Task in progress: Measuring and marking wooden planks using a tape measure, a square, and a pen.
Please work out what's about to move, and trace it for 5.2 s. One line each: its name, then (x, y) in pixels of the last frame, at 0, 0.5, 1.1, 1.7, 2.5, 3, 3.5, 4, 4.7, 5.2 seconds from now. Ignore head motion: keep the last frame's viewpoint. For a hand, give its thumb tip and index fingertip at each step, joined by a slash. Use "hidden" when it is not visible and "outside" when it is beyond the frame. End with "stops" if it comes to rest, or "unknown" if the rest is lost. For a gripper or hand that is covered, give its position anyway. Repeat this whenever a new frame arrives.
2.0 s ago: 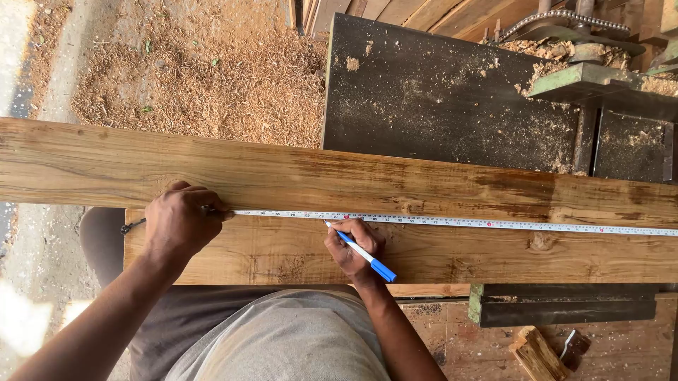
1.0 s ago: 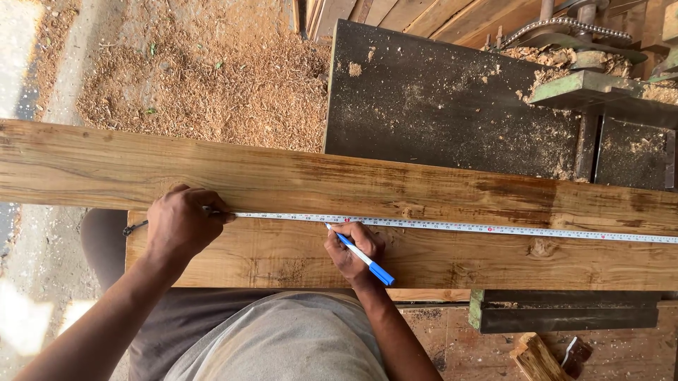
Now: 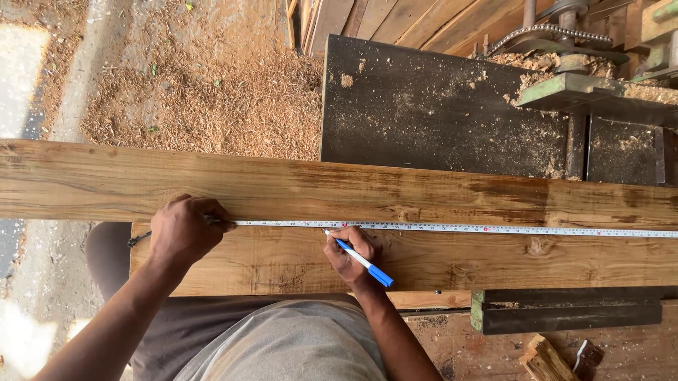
tape measure with white blade: (424, 226) (430, 228) (444, 232) (452, 233) (456, 231) (456, 228) (465, 232) (455, 232) stops
blue and white pen: (359, 258) (378, 260) (365, 257) (373, 255) (376, 255) (380, 252) (373, 251) (373, 249) (372, 247) (381, 247)
left hand: (232, 223)/(223, 216) (232, 223)/(225, 217) (231, 224)/(225, 217) (233, 225)/(227, 219) (234, 224)/(228, 217) (233, 223)/(228, 217) (281, 220)/(278, 217) (285, 219)/(285, 217) (283, 218)/(283, 217) (279, 216)/(282, 217)
right hand: (330, 236)/(334, 235) (348, 231)/(350, 229) (339, 227)/(347, 223) (356, 229)/(358, 221) (358, 231)/(361, 221) (364, 224)/(365, 221) (364, 224)/(362, 220) (368, 225)/(365, 218) (366, 223)/(363, 216) (368, 222)/(372, 214)

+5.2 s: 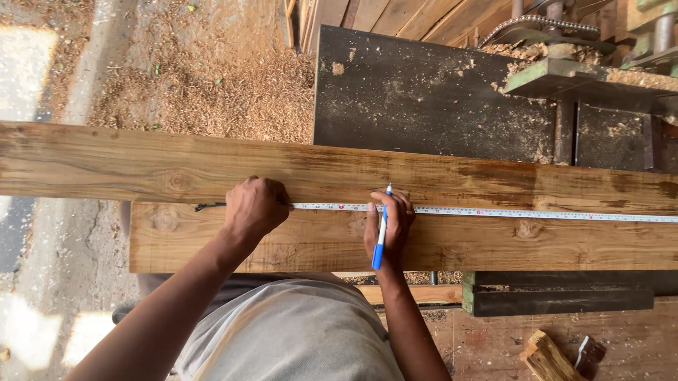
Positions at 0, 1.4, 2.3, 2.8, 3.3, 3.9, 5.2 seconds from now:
blue and white pen: (382, 228) (400, 231) (373, 227) (371, 227) (387, 226) (400, 223) (401, 226)
right hand: (370, 205)/(374, 196) (386, 205)/(382, 195) (355, 204)/(358, 199) (358, 203)/(358, 197) (372, 203)/(372, 199) (378, 205)/(378, 198) (373, 207)/(378, 201)

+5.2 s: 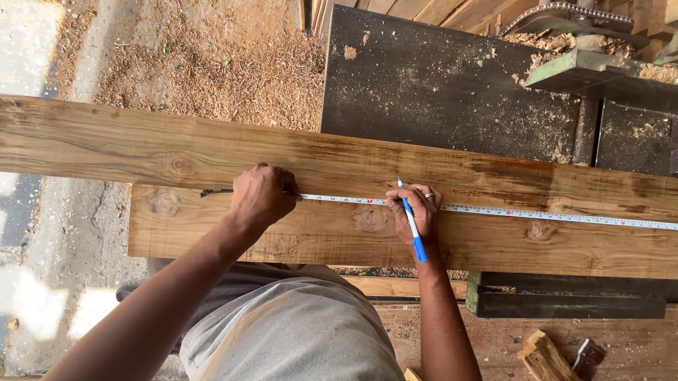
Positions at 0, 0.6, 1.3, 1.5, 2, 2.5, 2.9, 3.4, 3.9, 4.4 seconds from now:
tape measure with white blade: (461, 210) (460, 207) (459, 206) (458, 205) (448, 199) (380, 191) (379, 189) (381, 189) (445, 191) (433, 192)
blue and white pen: (412, 221) (414, 221) (414, 219) (415, 219) (417, 215) (417, 210) (417, 207) (414, 206) (422, 203) (399, 219)
right hand: (383, 200)/(389, 194) (383, 200)/(391, 194) (383, 200)/(391, 193) (383, 199)/(393, 194) (385, 195)/(395, 191) (386, 191)/(395, 188) (385, 190)/(394, 187) (383, 188)/(392, 185) (410, 185)/(405, 174) (366, 199)/(367, 193)

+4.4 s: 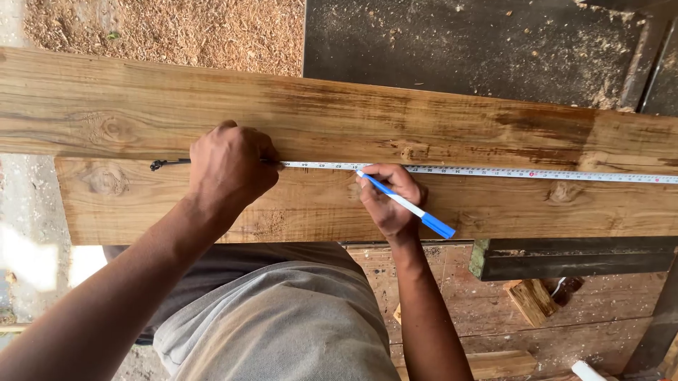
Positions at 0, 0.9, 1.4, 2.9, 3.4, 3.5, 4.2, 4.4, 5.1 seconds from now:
tape measure with white blade: (450, 170) (450, 170) (454, 170) (467, 178) (471, 178) (472, 179) (493, 187) (490, 187) (477, 178)
blue and white pen: (406, 204) (424, 202) (415, 207) (399, 207) (387, 201) (386, 200) (425, 214) (418, 208) (413, 203)
left hand: (271, 160)/(274, 160) (274, 158)/(274, 156) (275, 162)/(274, 160) (269, 160)/(273, 160) (268, 159)/(272, 160) (270, 161)/(272, 161) (261, 155)/(266, 161) (256, 153)/(263, 162) (269, 159)/(271, 157)
right hand: (365, 178)/(366, 170) (385, 177)/(390, 171) (376, 182)/(379, 179) (375, 175)/(378, 164) (365, 170)/(371, 162) (365, 169)/(372, 161) (408, 182)/(395, 166) (383, 185)/(381, 176) (373, 183)/(377, 177)

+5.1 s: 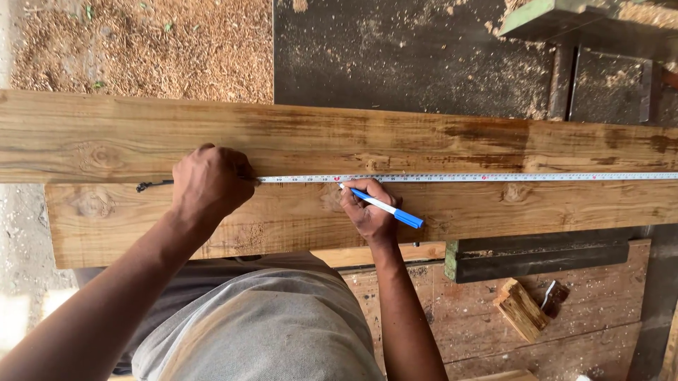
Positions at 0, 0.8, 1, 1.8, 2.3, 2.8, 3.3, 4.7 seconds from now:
blue and white pen: (381, 205) (365, 205) (366, 202) (396, 198) (403, 200) (403, 202) (404, 202) (381, 199)
right hand: (344, 190)/(347, 185) (337, 181)/(341, 171) (341, 176)/(346, 172) (369, 175)/(375, 171) (369, 176)/(381, 171) (368, 179)/(380, 173) (368, 179)/(379, 174) (344, 186)/(346, 183)

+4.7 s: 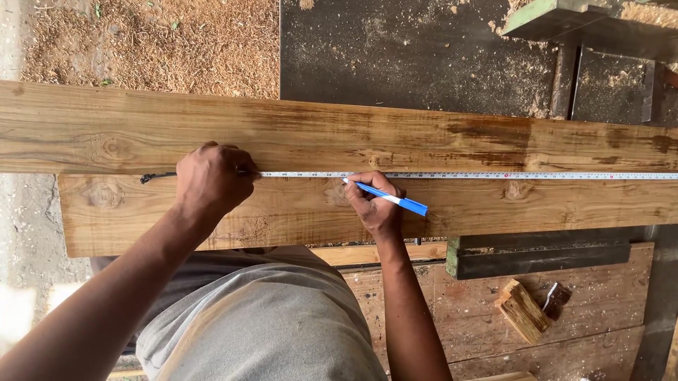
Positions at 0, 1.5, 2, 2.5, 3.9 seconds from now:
tape measure with white blade: (434, 175) (445, 176) (487, 192) (472, 262) (515, 279)
blue and white pen: (386, 197) (391, 195) (392, 220) (379, 287) (471, 313)
left hand: (252, 168)/(254, 171) (254, 166)/(256, 168) (258, 193)/(250, 191) (235, 268)/(227, 260) (370, 320)/(365, 310)
right hand: (349, 184)/(351, 180) (355, 184)/(355, 184) (376, 190)/(388, 179) (348, 267)/(368, 259) (441, 312)/(445, 298)

